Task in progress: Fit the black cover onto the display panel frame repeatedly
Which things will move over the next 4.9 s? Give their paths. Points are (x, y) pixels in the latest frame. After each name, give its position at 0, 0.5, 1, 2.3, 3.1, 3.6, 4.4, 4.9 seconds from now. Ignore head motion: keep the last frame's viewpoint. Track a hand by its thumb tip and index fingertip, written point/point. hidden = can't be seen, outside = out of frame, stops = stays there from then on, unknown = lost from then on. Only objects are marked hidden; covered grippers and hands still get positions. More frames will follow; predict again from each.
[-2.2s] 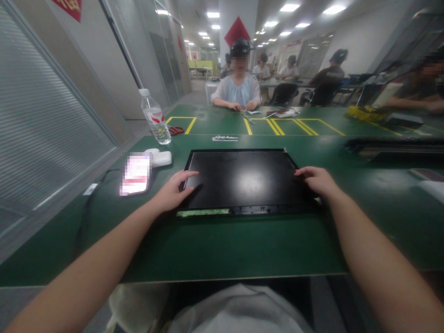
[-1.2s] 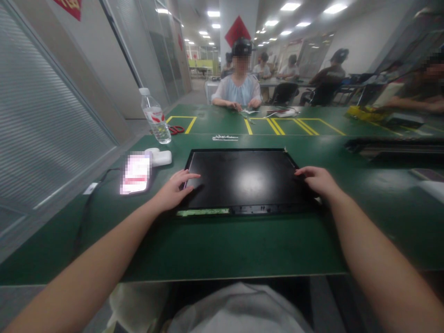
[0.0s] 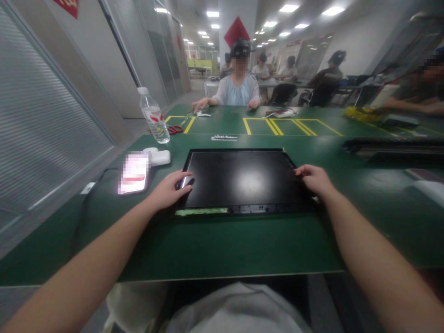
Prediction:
left hand: (193, 186)/(192, 176) (197, 201)/(201, 183) (195, 205)/(202, 190) (194, 203)/(203, 192) (186, 183)/(181, 175) (185, 181)/(188, 177) (185, 174)/(182, 165) (187, 175)/(188, 166)

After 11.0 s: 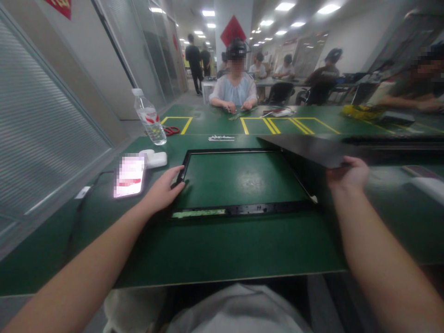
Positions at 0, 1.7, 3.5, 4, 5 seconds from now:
flat glossy black panel: (311, 151) (235, 174) (223, 173) (228, 174) (233, 176)
left hand: (185, 183)/(184, 168) (171, 167)/(177, 162) (170, 174)/(171, 159) (179, 179)/(182, 160) (187, 183)/(189, 170)
right hand: (342, 159)/(347, 157) (299, 167)/(304, 163) (298, 171)/(294, 166) (300, 174)/(296, 164) (303, 174)/(299, 166)

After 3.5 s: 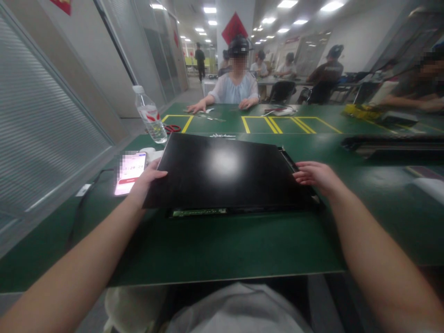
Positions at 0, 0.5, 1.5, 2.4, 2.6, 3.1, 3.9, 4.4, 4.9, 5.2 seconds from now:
flat glossy black panel: (223, 172) (229, 173) (234, 175) (234, 175) (233, 174) (236, 173) stops
left hand: (171, 172)/(171, 157) (179, 177)/(182, 158) (187, 181)/(189, 168) (181, 181)/(185, 170) (181, 181)/(185, 169) (185, 182)/(191, 166) stops

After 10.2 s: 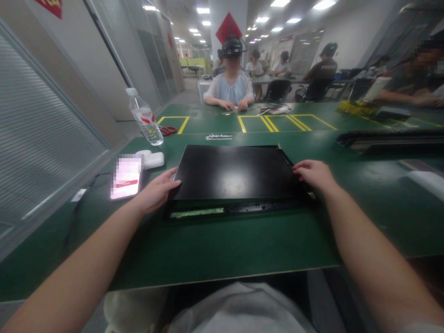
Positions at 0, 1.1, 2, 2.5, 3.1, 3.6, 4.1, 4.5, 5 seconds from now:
left hand: (184, 184)/(185, 167) (183, 186)/(185, 169) (181, 178)/(182, 167) (181, 180)/(179, 170) (187, 186)/(183, 178) stops

